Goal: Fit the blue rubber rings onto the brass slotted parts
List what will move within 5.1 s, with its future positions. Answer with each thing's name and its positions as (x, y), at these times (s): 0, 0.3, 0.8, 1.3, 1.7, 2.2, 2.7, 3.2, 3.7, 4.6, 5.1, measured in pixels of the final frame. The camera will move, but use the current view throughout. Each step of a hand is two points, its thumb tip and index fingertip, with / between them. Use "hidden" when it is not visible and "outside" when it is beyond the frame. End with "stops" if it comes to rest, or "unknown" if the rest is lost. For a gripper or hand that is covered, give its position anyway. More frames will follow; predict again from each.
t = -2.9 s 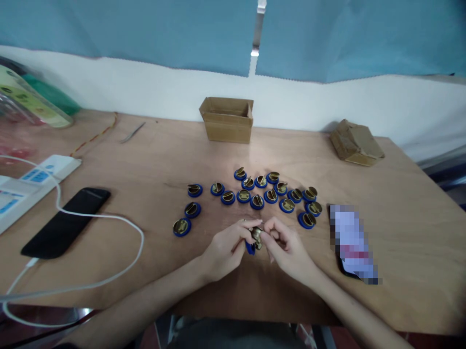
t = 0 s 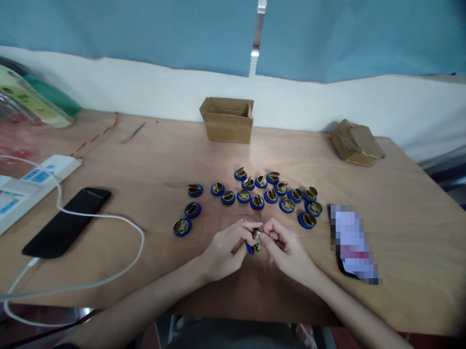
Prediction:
brass slotted part: (256, 239) (256, 239) (256, 239) (256, 239) (256, 238) (260, 228) (253, 229) (250, 228) (252, 227) (228, 211) (230, 211)
blue rubber ring: (250, 248) (251, 248) (251, 248) (250, 248) (250, 245) (249, 240) (247, 244) (245, 240) (247, 242) (232, 219) (233, 220)
left hand: (246, 239)/(253, 247) (246, 239)/(253, 247) (246, 239)/(253, 247) (246, 239)/(253, 247) (247, 238)/(255, 241) (251, 239)/(256, 227) (252, 239)/(253, 228) (247, 238)/(243, 231) (250, 241)/(243, 231) (231, 213)/(231, 209) (232, 216)/(237, 215)
right hand: (259, 233)/(267, 243) (259, 234)/(267, 243) (259, 233)/(267, 243) (259, 234)/(267, 243) (259, 233)/(267, 242) (264, 226)/(269, 236) (263, 240)/(258, 237) (262, 243)/(252, 235) (264, 239)/(255, 231) (265, 225)/(258, 217) (261, 223)/(255, 202)

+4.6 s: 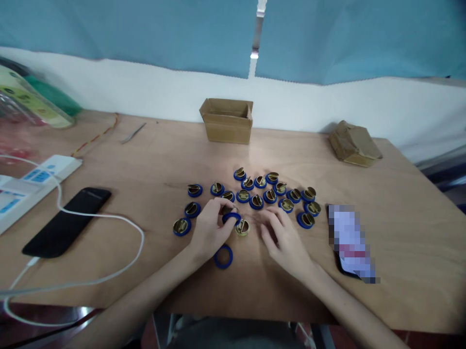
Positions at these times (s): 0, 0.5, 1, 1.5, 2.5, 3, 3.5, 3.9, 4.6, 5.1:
blue rubber ring: (232, 218) (232, 220) (234, 220) (237, 250) (230, 260) stops
brass slotted part: (256, 201) (256, 201) (256, 201) (256, 201) (258, 205) (257, 210) (246, 217) (250, 224) (258, 229) (258, 232)
blue rubber ring: (256, 205) (256, 205) (256, 205) (256, 205) (258, 208) (257, 214) (246, 214) (250, 217) (255, 223) (255, 225)
left hand: (231, 212)/(231, 208) (231, 216)/(237, 214) (230, 213)/(235, 213) (234, 244)/(241, 241) (232, 252)/(233, 256) (241, 223)/(243, 224) (245, 219)/(247, 207) (248, 224)/(250, 209) (256, 241)/(258, 221) (256, 241)/(257, 222)
right hand: (264, 225)/(257, 217) (260, 222)/(255, 202) (260, 222)/(256, 202) (261, 222)/(256, 203) (263, 223)/(257, 205) (266, 233)/(260, 212) (258, 251)/(247, 227) (270, 247)/(257, 237) (264, 234)/(263, 218) (264, 235)/(262, 222)

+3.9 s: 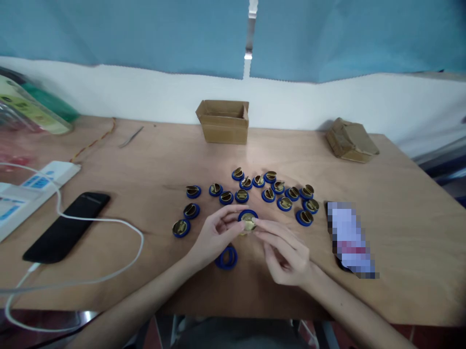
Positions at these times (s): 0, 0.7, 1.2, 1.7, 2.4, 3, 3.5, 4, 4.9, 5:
brass slotted part: (248, 223) (256, 228) (255, 231) (255, 231) (252, 229) (250, 231) (248, 228) (249, 234) stops
blue rubber ring: (248, 216) (252, 222) (253, 224) (253, 225) (250, 223) (248, 224) (247, 222) (249, 226) stops
left hand: (246, 223)/(248, 208) (254, 239)/(255, 220) (255, 240)/(255, 221) (256, 246)/(257, 222) (256, 243)/(254, 220) (257, 245)/(254, 220) (254, 240)/(253, 219) (257, 249)/(256, 221) stops
right hand: (269, 245)/(255, 235) (262, 233)/(261, 217) (262, 234)/(260, 220) (260, 237)/(260, 221) (260, 235)/(257, 222) stops

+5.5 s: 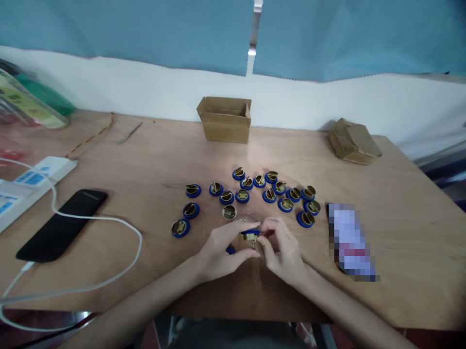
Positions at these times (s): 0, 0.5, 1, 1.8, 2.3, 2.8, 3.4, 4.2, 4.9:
brass slotted part: (250, 238) (251, 236) (250, 230) (255, 233) (257, 233) (262, 221) (262, 221) (255, 235) (251, 238)
blue rubber ring: (250, 232) (252, 230) (250, 231) (251, 236) (246, 235) (249, 241) (238, 256) stops
left hand: (257, 251)/(258, 225) (256, 248)/(258, 224) (253, 243)/(256, 221) (245, 240)/(253, 228) (242, 230)/(245, 227) (244, 233)/(245, 233) (240, 254)/(243, 256) (255, 248)/(259, 225) (253, 243)/(258, 224)
right hand: (263, 234)/(259, 234) (262, 235)/(261, 236) (260, 239)/(259, 239) (260, 229)/(259, 230) (259, 231)/(263, 237) (265, 222)/(273, 227) (264, 222)/(273, 227) (251, 244)/(266, 242) (254, 235)/(259, 246)

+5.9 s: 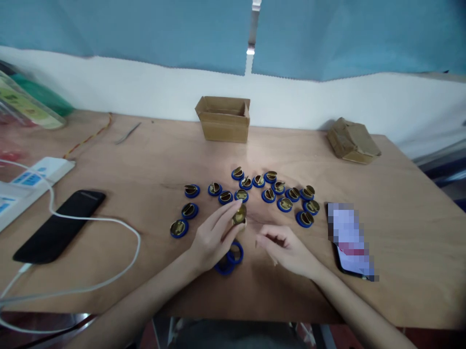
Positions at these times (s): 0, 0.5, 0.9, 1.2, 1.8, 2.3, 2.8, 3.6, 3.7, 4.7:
brass slotted part: (240, 215) (235, 221) (238, 228) (236, 221) (220, 231) (224, 227) (227, 225) (225, 222) stops
brass slotted part: (285, 203) (285, 203) (285, 203) (285, 203) (285, 203) (284, 202) (283, 208) (251, 234) stops
blue rubber ring: (284, 207) (284, 207) (284, 207) (284, 207) (284, 207) (281, 202) (280, 211) (251, 231) (251, 230) (250, 237)
left hand: (239, 223)/(242, 205) (240, 223)/(242, 207) (242, 232)/(247, 217) (240, 229)/(240, 212) (224, 231)/(226, 233) (227, 229)/(234, 227) (236, 227)/(238, 215) (246, 243)/(258, 225) (245, 242)/(258, 225) (242, 239)/(257, 231)
right hand: (255, 237)/(262, 253) (250, 244)/(266, 260) (254, 241)/(262, 255) (257, 241)/(264, 256) (270, 228)/(271, 235) (280, 210)/(280, 208) (285, 206)/(287, 209) (258, 241)/(259, 231) stops

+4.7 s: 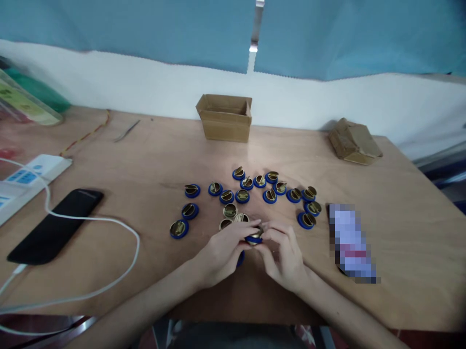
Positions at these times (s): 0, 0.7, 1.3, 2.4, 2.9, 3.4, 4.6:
brass slotted part: (254, 236) (257, 227) (256, 230) (256, 231) (257, 231) (258, 233) (255, 226)
blue rubber ring: (253, 239) (257, 233) (256, 233) (256, 234) (257, 230) (259, 240) (247, 237)
left hand: (244, 241)/(260, 233) (245, 236)/(250, 229) (243, 231)/(249, 228) (248, 236)/(249, 230) (247, 237)/(248, 231) (247, 240)/(249, 241) (241, 228)/(246, 227)
right hand: (262, 242)/(260, 234) (262, 236)/(259, 230) (257, 240)/(255, 234) (260, 240)/(253, 233) (258, 239)/(265, 226) (260, 241)/(262, 235) (261, 231)/(266, 231)

